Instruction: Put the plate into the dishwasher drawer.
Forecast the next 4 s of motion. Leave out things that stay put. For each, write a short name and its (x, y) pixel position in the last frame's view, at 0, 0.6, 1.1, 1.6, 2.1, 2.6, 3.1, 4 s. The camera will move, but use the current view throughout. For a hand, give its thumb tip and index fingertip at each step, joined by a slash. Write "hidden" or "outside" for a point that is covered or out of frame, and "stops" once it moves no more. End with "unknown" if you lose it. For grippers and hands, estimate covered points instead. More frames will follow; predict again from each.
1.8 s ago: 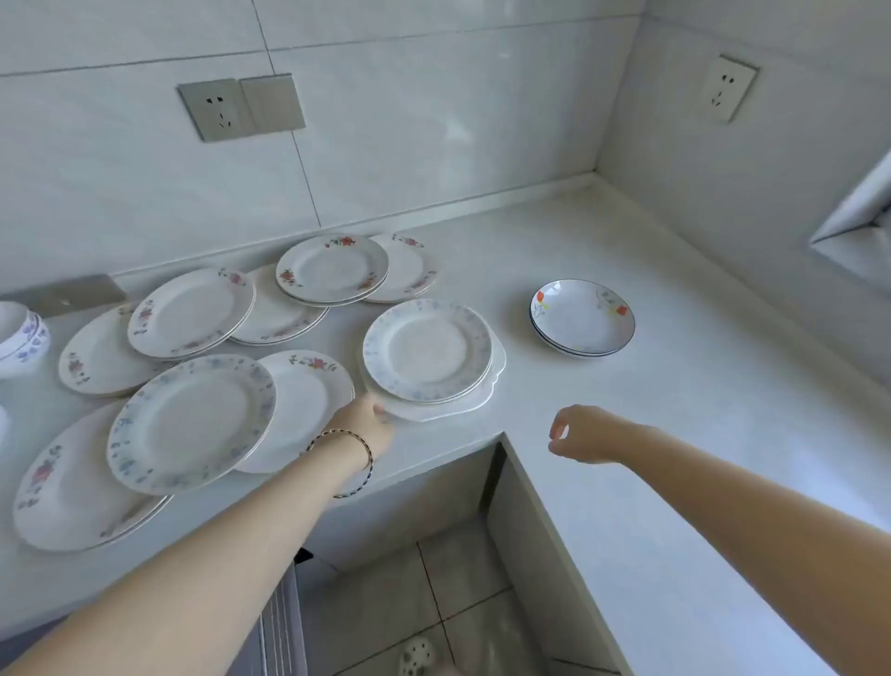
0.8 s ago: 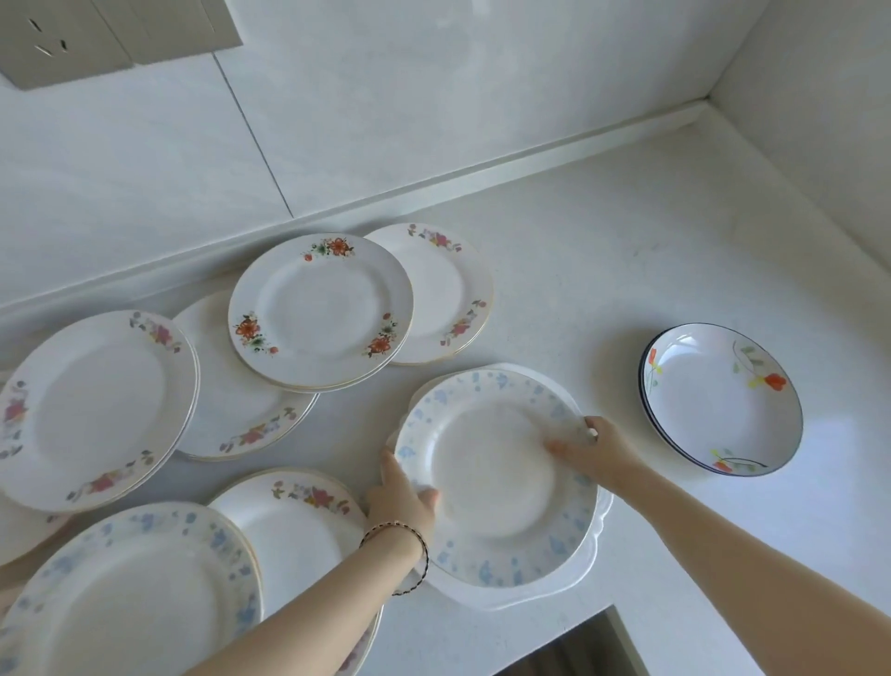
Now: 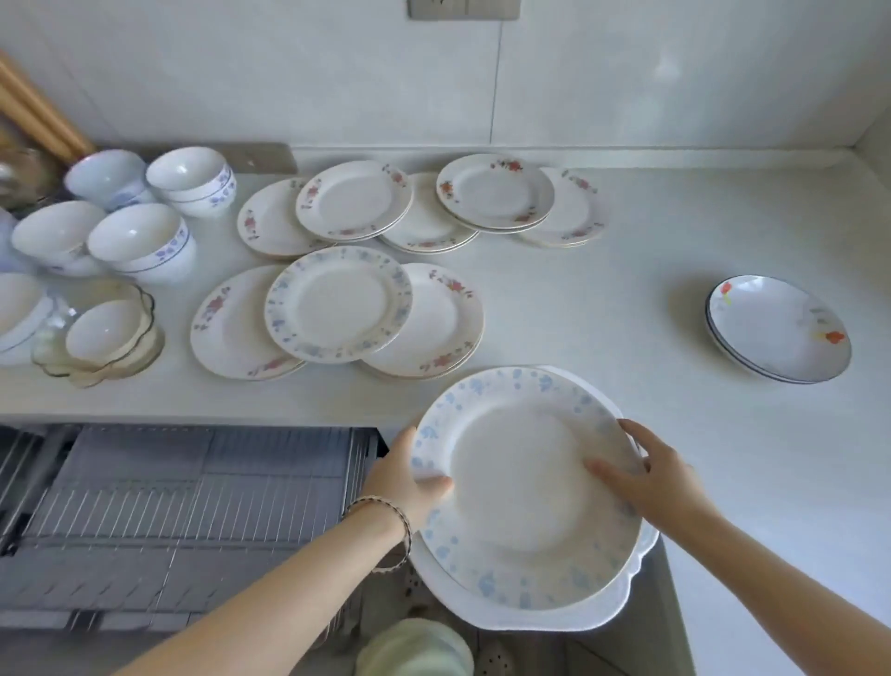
stack of pale blue-patterned plate and white platters: (526, 492) (170, 614) (193, 542) (273, 479) (285, 472) (294, 469) (287, 471) (217, 443)
left hand: (447, 482)/(433, 434) (105, 603)/(128, 547) (144, 532)/(161, 498) (236, 473)/(243, 450) (243, 459)/(241, 449) (246, 461)/(245, 465) (229, 469)/(220, 466) (282, 325)/(291, 310)
right hand: (584, 462)/(603, 423) (242, 576)/(292, 532) (256, 535)/(287, 500) (317, 485)/(340, 460) (317, 500)/(331, 508) (322, 501)/(340, 503) (309, 511)/(322, 511) (394, 326)/(408, 325)

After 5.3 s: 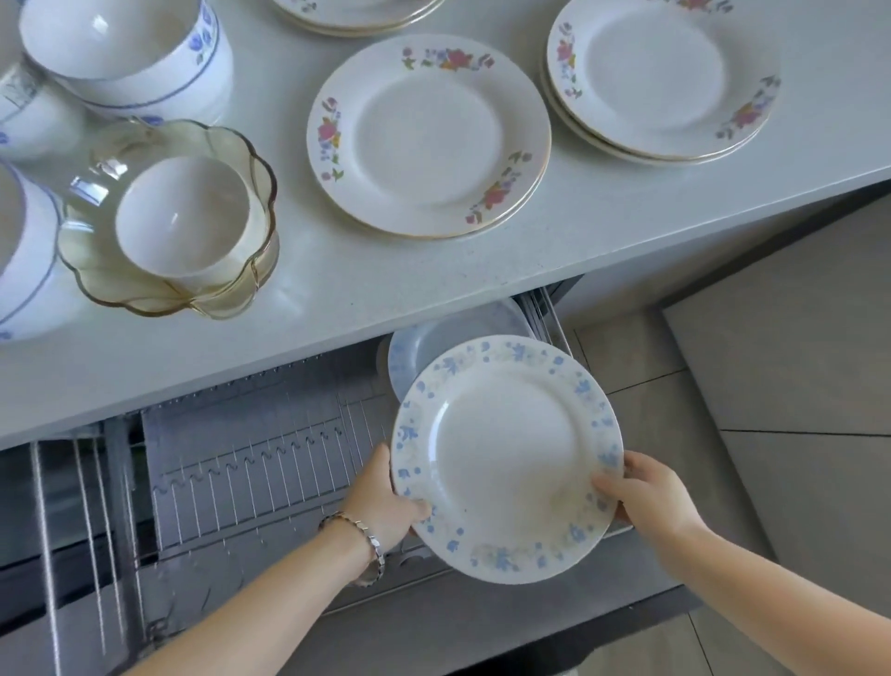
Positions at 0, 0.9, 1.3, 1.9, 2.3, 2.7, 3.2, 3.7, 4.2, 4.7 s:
blue floral plate: (507, 457) (458, 377) (459, 366) (466, 360) (494, 376) (494, 376) (494, 376) (494, 376) (494, 376) hidden
pink floral gold-rimmed plates: (661, 70) (661, 70) (661, 70) (661, 70) (661, 70) (668, 65) (714, 128) (575, 423) (480, 437) (466, 368)
left hand: (427, 504)/(417, 469) (402, 412)/(395, 398) (400, 387)/(395, 364) (425, 392)/(417, 378) (601, 164)/(601, 145) (623, 139)/(575, 143) (650, 210)/(618, 180) (475, 512)/(454, 444) (423, 495)/(412, 461) (411, 412)/(394, 390)
right hand: (596, 478)/(586, 473) (526, 391)/(517, 393) (517, 408)/(509, 408) (512, 416)/(511, 432) (701, 173)/(677, 174) (769, 71)/(751, 92) (798, 150)/(787, 145) (677, 470)/(683, 427) (548, 463)/(553, 446) (520, 395)/(530, 382)

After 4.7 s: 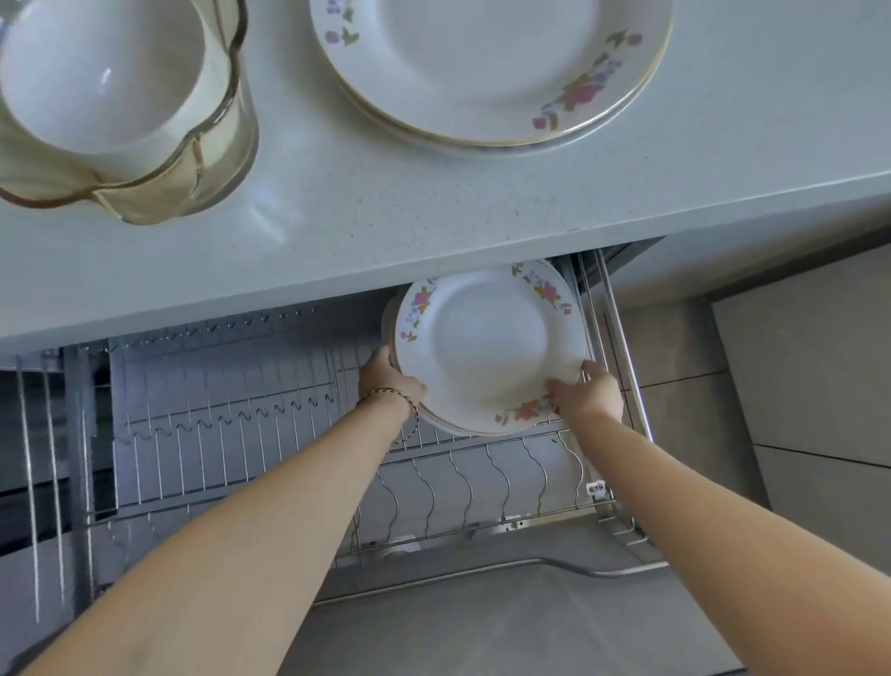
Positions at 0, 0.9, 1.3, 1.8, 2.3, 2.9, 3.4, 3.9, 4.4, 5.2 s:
pink floral gold-rimmed plates: (490, 343) (486, 335) (517, 309) (517, 309) (517, 309) (517, 309) (517, 309) hidden hidden hidden
pink floral gold-rimmed plates: (490, 35) (490, 35) (490, 35) (489, 30) (553, 66) (531, 495) (493, 408) (488, 343) (488, 332) (547, 327)
left hand: (417, 386)/(400, 358) (419, 385)/(395, 352) (471, 221)/(511, 186) (380, 51)/(329, 74) (444, 123)/(395, 129) (417, 507)/(379, 462) (424, 413)/(399, 393) (401, 350)/(389, 321) (441, 386)/(401, 344) unknown
right hand: (552, 383)/(564, 369) (542, 395)/(538, 409) (638, 238)/(618, 244) outside/(625, 15) outside/(702, 14) (687, 484)/(663, 458) (584, 413)/(571, 410) (555, 394)/(554, 407) (554, 395)/(545, 405) unknown

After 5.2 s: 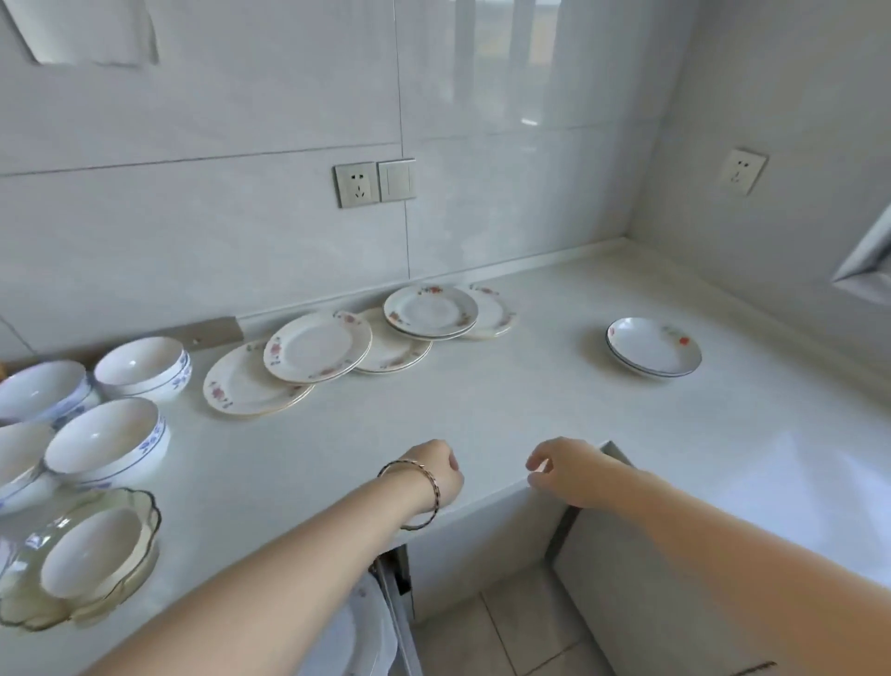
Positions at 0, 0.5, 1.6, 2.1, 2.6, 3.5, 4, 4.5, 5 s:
plate stack with red-orange flowers: (430, 311) (430, 311) (431, 318) (451, 322) (511, 403) outside outside (307, 652) (309, 646)
left hand: (447, 469)/(456, 468) (496, 367)/(503, 372) (401, 334)/(388, 337) (411, 340)/(406, 331) (468, 444)/(451, 430) outside outside outside outside
right hand: (529, 470)/(523, 466) (622, 343)/(614, 358) (472, 315)/(473, 326) (498, 325)/(494, 331) (569, 393)/(565, 399) outside outside outside outside

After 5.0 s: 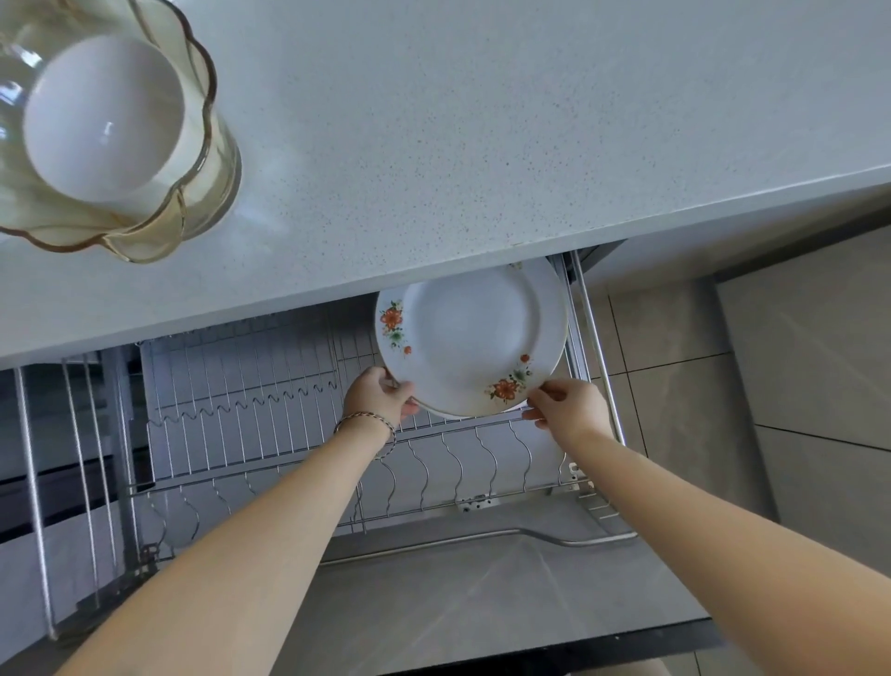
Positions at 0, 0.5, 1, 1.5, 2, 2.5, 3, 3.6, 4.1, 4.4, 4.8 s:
plate stack with red-orange flowers: (471, 330) (447, 338) stops
dark-rimmed tulip dishes: outside outside outside outside outside outside (649, 409) (468, 350) (468, 324) stops
left hand: (407, 385)/(401, 380) (467, 403)/(464, 393) outside outside outside outside (616, 585)/(557, 490) (439, 430)/(415, 386) (440, 397)/(415, 353) (438, 395)/(417, 356) (438, 394)/(423, 367)
right hand: (539, 393)/(526, 400) (623, 412)/(610, 400) outside outside outside outside (854, 575)/(864, 471) (524, 414)/(537, 360) (542, 389)/(542, 343) (632, 382)/(603, 365) (663, 402)/(639, 389)

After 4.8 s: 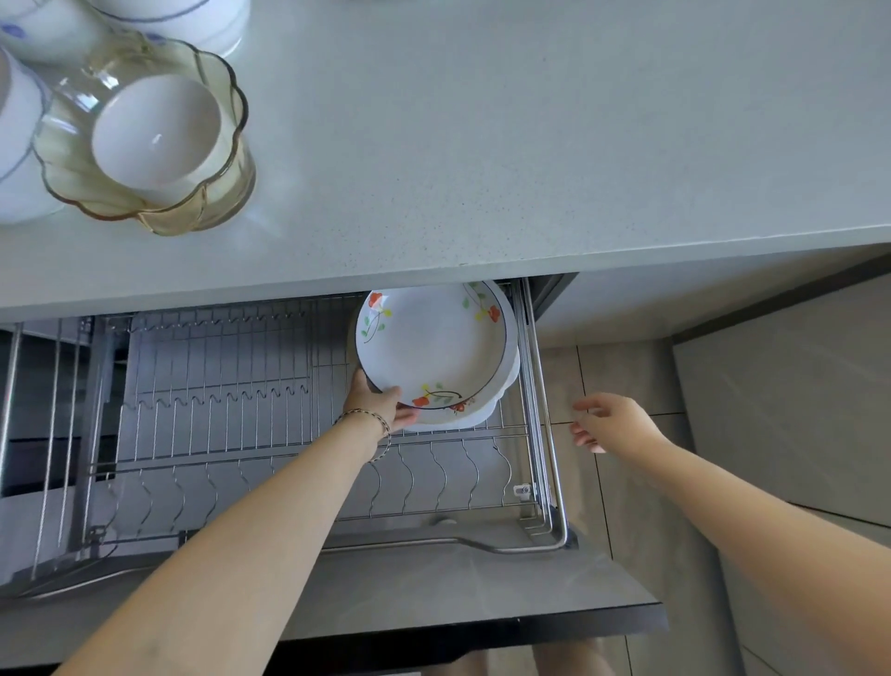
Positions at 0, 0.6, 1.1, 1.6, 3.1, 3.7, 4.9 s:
pink floral gold-rimmed plates: outside outside outside outside outside (571, 666) (268, 395)
left hand: (395, 396)/(387, 373) (706, 197)/(716, 218) outside outside outside outside (194, 392)/(201, 375)
right hand: (589, 423)/(572, 412) outside outside outside outside (730, 602)/(668, 532) (327, 426)/(338, 395)

